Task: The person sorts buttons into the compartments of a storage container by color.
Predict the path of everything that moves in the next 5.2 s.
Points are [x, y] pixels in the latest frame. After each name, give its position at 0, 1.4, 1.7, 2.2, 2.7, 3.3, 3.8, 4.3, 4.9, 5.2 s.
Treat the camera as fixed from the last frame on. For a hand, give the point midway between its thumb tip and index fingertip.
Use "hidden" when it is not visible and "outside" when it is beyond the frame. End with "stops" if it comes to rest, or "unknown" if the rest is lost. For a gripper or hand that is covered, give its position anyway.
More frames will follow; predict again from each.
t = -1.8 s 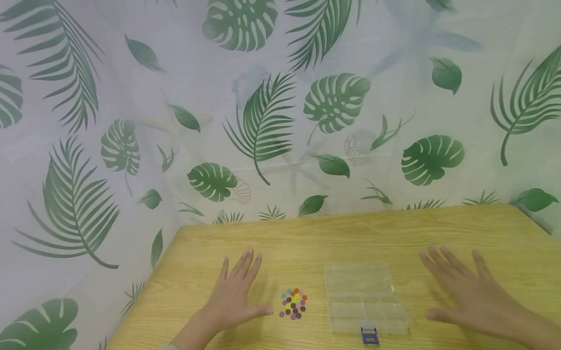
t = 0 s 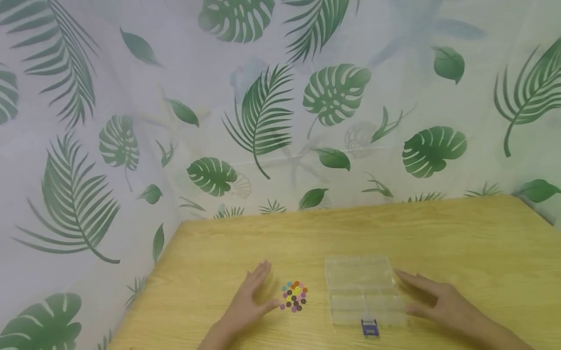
left hand: [284, 272] [288, 283] [288, 282] [287, 284] [290, 290] [295, 297] stops
right hand: [398, 278] [391, 291] [386, 282] [382, 290] [385, 294] [389, 294] [399, 292] stops

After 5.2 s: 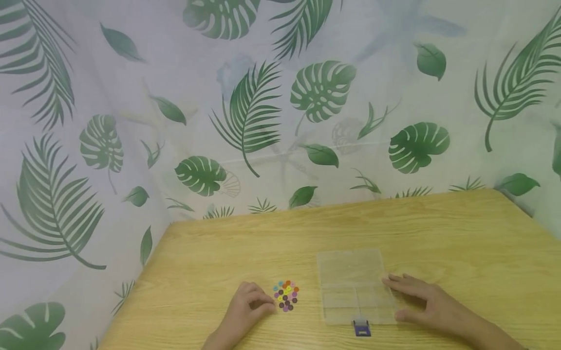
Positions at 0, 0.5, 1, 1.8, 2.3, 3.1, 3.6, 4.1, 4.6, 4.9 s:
purple button: [274, 304] [282, 294] [308, 288] [348, 285] [369, 284] [384, 287] [383, 296] stops
left hand: [284, 295] [292, 286] [316, 281] [351, 278] [370, 276] [387, 279] [385, 279] [369, 279] [343, 278] [325, 274]

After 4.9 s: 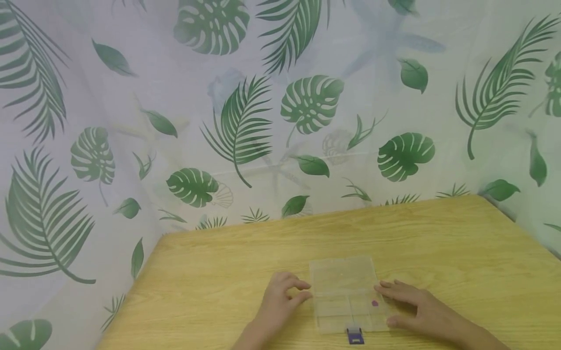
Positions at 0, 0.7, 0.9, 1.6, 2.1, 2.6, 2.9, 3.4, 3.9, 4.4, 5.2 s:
turquoise button: [269, 298] [269, 298] [269, 298] [269, 298] [269, 296] [270, 295] [271, 295] [269, 293] [272, 288] [292, 286] [332, 290]
left hand: [317, 282] [287, 278] [281, 278] [279, 284] [281, 285] [282, 288] [283, 288] [280, 286] [283, 281] [301, 280] [336, 284]

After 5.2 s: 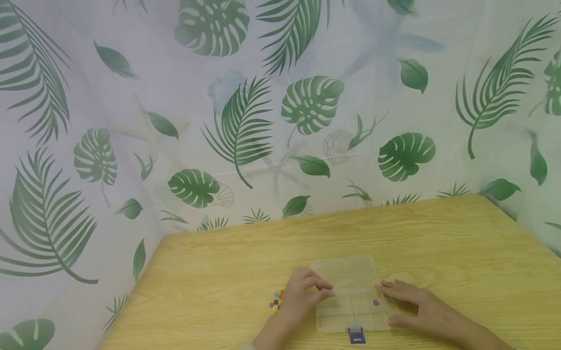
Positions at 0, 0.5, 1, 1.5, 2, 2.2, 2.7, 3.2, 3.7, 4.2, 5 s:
turquoise button: [333, 290] [356, 299] [378, 305] [383, 307] [379, 318] stops
left hand: [337, 284] [359, 292] [376, 296] [383, 298] [382, 298] [378, 299] [358, 293] [329, 293] [303, 292] [283, 290] [285, 296]

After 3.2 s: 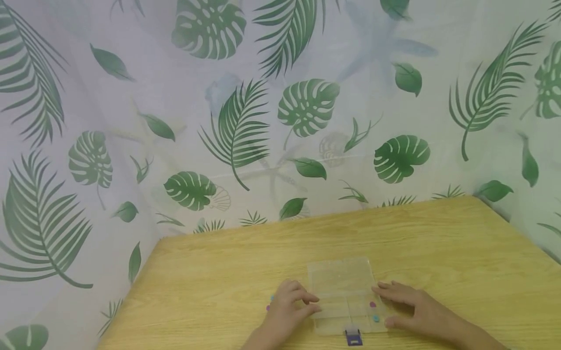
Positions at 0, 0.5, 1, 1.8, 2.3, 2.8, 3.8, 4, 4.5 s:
purple button: [268, 308] hidden hidden [270, 307] [270, 306] [264, 298] [301, 288] [311, 285] [344, 290]
left hand: [326, 295] [300, 294] [280, 292] [282, 298] [281, 297] [275, 290] [308, 283] [319, 279] [347, 282]

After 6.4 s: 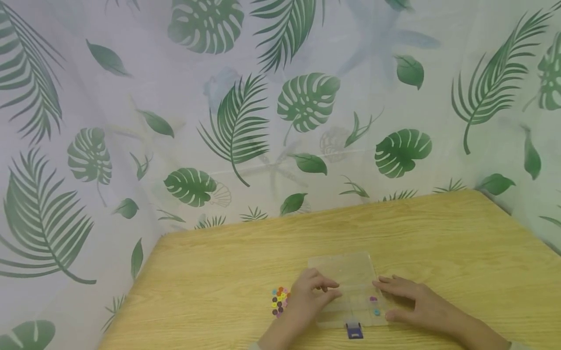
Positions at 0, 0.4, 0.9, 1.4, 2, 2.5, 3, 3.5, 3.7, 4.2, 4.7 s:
light blue button: [274, 292] [274, 292] [274, 292] [274, 292] [274, 293] [275, 293] [270, 286] [285, 286] [292, 286] [314, 289] [338, 291]
left hand: [343, 281] [321, 284] [292, 275] [283, 279] [285, 284] [285, 284] [281, 279] [294, 280] [301, 280] [319, 284] [342, 285]

